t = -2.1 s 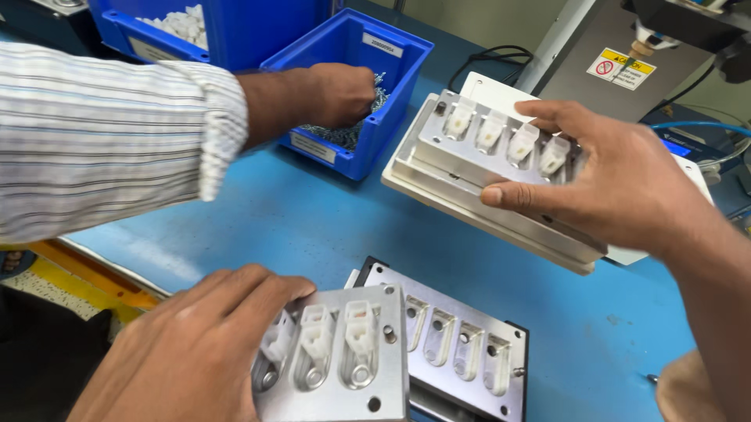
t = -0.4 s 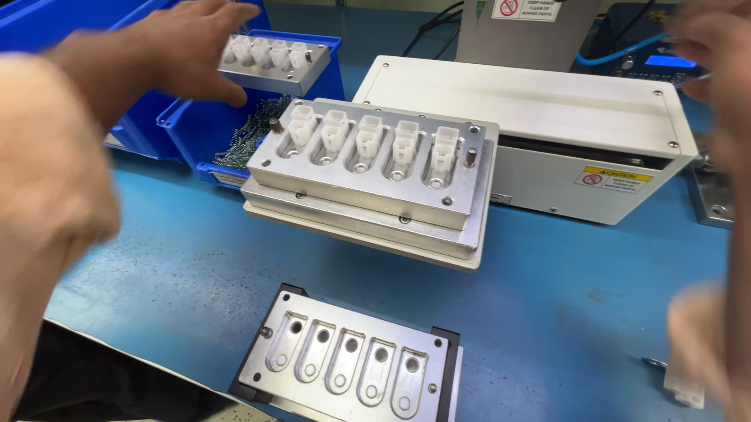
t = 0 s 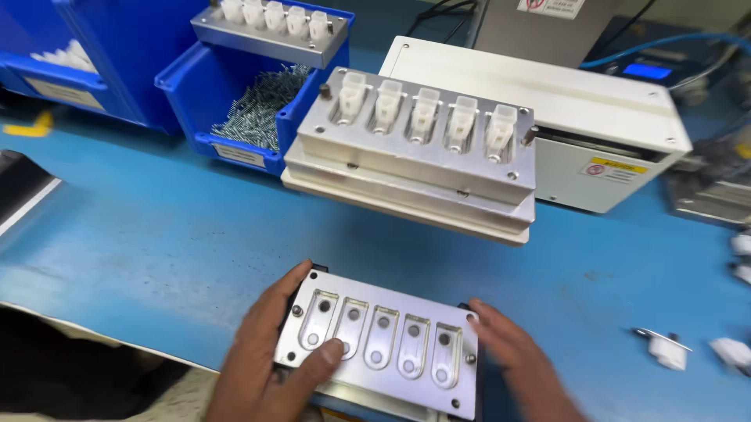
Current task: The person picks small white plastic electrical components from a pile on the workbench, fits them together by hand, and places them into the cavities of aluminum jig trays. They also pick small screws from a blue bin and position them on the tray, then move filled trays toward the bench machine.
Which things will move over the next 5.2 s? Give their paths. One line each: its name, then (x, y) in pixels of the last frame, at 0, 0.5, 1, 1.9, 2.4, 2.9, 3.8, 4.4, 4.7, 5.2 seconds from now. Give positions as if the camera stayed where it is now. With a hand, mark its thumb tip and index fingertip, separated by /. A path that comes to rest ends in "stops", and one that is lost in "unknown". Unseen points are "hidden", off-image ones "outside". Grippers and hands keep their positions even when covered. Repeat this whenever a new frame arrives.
aluminum jig tray: (380, 341) (398, 337) (373, 339) stops
handful of white plastic components: hidden hidden hidden (600, 320) (583, 260) (569, 263) (327, 361) (392, 348) (346, 371) (396, 397)
left hand: (328, 323)/(307, 260) (356, 332)/(334, 262) outside/(742, 343) (578, 326)/(581, 283) (566, 228)/(588, 242) (556, 229)/(567, 244) (352, 360)/(348, 331) (422, 355)/(433, 342) (343, 335)/(377, 336) (411, 388)/(434, 381)
right hand: (470, 391)/(478, 315) (580, 387)/(638, 343) outside (590, 347)/(614, 296) (571, 291)/(588, 235) (690, 284)/(678, 242) (464, 333)/(487, 303) (423, 380)/(444, 301) (448, 347)/(461, 302) (413, 358)/(415, 330)

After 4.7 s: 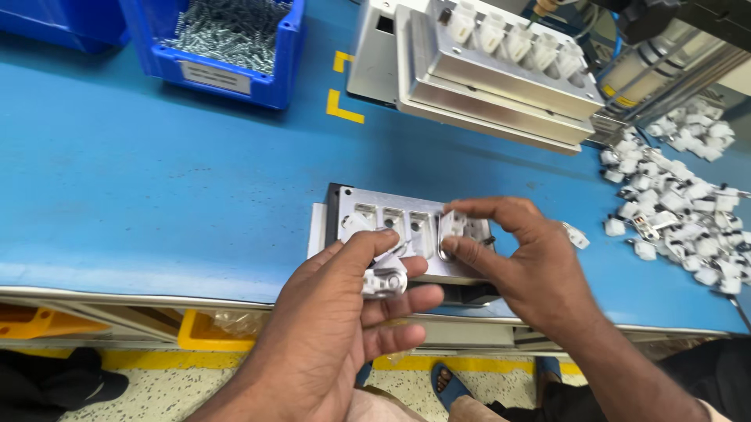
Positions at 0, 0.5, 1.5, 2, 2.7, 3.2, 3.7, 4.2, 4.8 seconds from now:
handful of white plastic components: (384, 273) (429, 283) (409, 273) (379, 276) (355, 259) (392, 229) (304, 231) (391, 210) hidden
left hand: (384, 239)/(399, 244) (452, 266)/(450, 269) (417, 239)/(428, 252) (384, 235)/(395, 252) (355, 210)/(365, 229) (412, 231)/(397, 272) (296, 171)/(318, 189) (327, 159)/(337, 196) (303, 128)/(311, 151)
right hand: (454, 243)/(456, 209) (444, 247)/(430, 233) (436, 242)/(432, 217) (420, 256)/(417, 231) (441, 246)/(441, 222) (400, 253)/(393, 221) (398, 224)/(402, 178) (389, 227)/(396, 192) (409, 295)/(413, 189)

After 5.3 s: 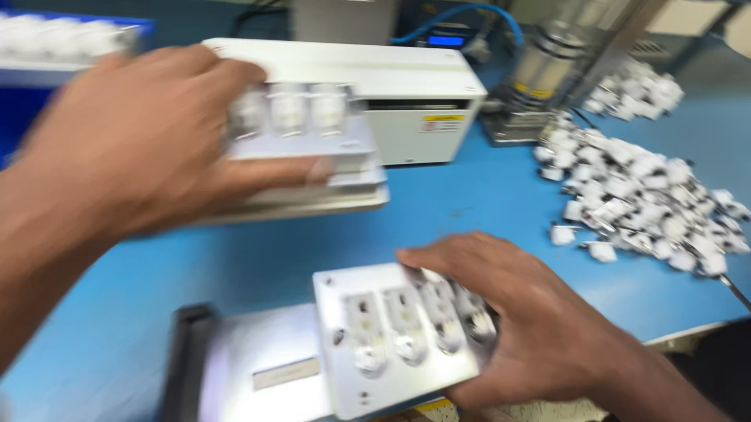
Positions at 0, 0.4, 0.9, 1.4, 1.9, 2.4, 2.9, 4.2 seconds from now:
aluminum jig tray: (252, 127) (217, 34) (267, 353) (319, 347) (290, 338) stops
aluminum jig tray: (428, 334) (605, 331) (580, 303) (299, 62) (228, 119) (244, 122) stops
left hand: (294, 179)/(238, 74) (300, 220)/(253, 111) outside/(249, 304) (338, 407)/(321, 286) (166, 321)/(153, 289) (228, 338)/(215, 313) (193, 356)/(168, 338) (92, 137)/(93, 131)
right hand: (464, 385)/(415, 261) (588, 387)/(576, 289) (566, 354)/(548, 257) (381, 167)/(384, 36) (346, 163)/(323, 71) outside outside (498, 150)/(491, 153)

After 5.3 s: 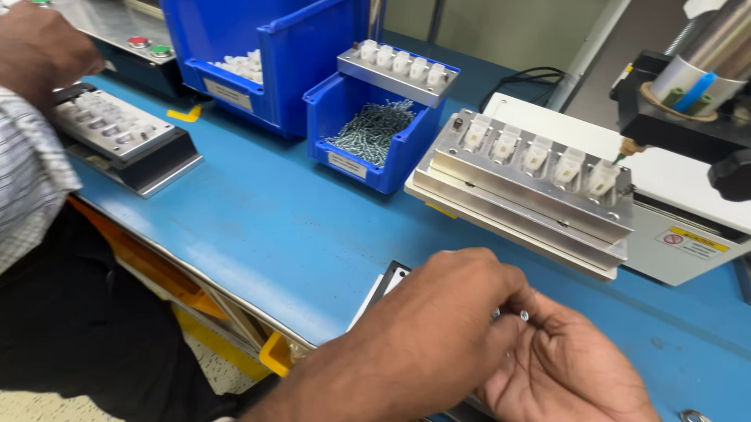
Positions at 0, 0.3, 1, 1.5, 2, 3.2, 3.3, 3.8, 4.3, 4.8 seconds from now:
handful of small metal springs: (512, 316) (500, 310) (450, 310) (479, 319) (487, 331) (420, 344) (425, 354) (496, 314) (426, 263) (441, 286)
left hand: (517, 319)/(527, 299) (500, 223)/(481, 208) (436, 253)/(476, 262) (462, 256)/(495, 273) (503, 276)/(520, 285) (445, 282)/(459, 291) (446, 299)/(451, 302) (486, 329)/(482, 329) (425, 274)/(431, 289) (438, 294)/(439, 310)
right hand: (511, 272)/(462, 278) (541, 274)/(506, 264) (459, 332)/(449, 295) (494, 303)/(496, 268) (544, 282)/(535, 273) (538, 371)/(535, 355) (533, 374)/(532, 356) (523, 322)/(517, 315) (543, 344)/(545, 338) (505, 343)/(507, 328)

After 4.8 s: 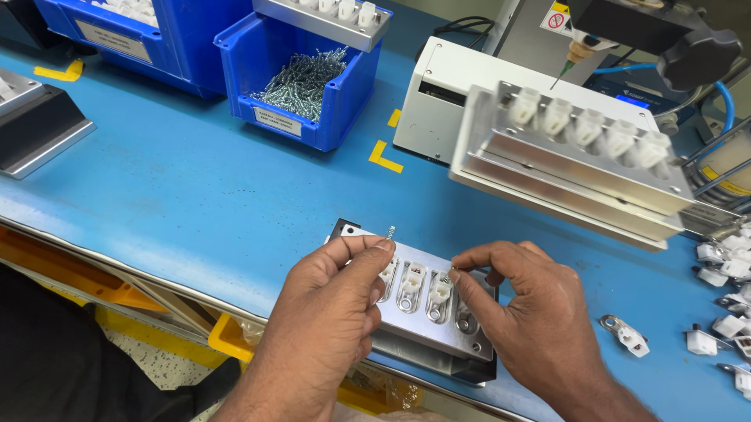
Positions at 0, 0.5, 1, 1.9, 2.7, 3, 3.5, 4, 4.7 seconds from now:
handful of small metal springs: (390, 237) (396, 240) (393, 239) (368, 320) (348, 282) (376, 283) (371, 288) (397, 229) (312, 208)
left hand: (388, 245)/(390, 262) (390, 248)/(394, 266) (389, 250)/(395, 264) (390, 273)/(398, 279) (333, 233)/(356, 238) (368, 220)/(394, 223) (361, 230)/(385, 232) (411, 238)/(414, 238) (321, 220)/(335, 241)
right hand: (454, 284)/(455, 270) (460, 283)/(463, 274) (455, 286)/(461, 278) (457, 262)/(454, 253) (417, 278)/(414, 254) (389, 249)/(383, 234) (383, 244)/(375, 237) (420, 225)/(413, 226) (410, 254)/(411, 246)

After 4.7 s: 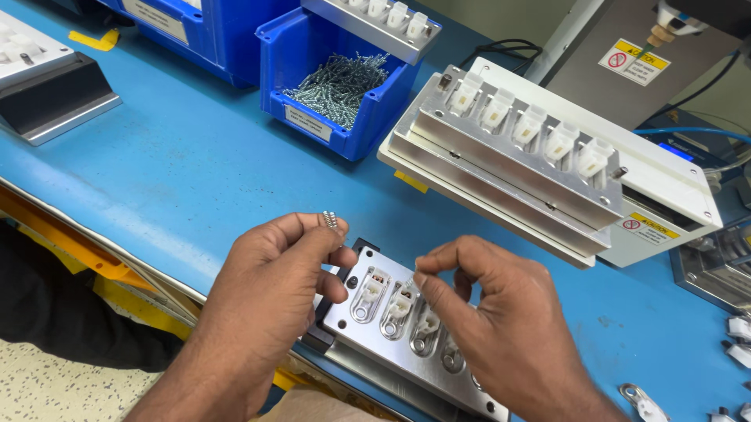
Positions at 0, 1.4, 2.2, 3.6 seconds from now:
handful of small metal springs: (331, 222) (377, 261) (364, 257) (308, 225)
left hand: (339, 235)/(350, 259) (382, 271)/(389, 293) (357, 274)/(375, 295) (318, 235)/(318, 257)
right hand: (426, 285)/(428, 276) (429, 326)/(415, 281) (429, 301)/(424, 287) (404, 275)/(408, 259)

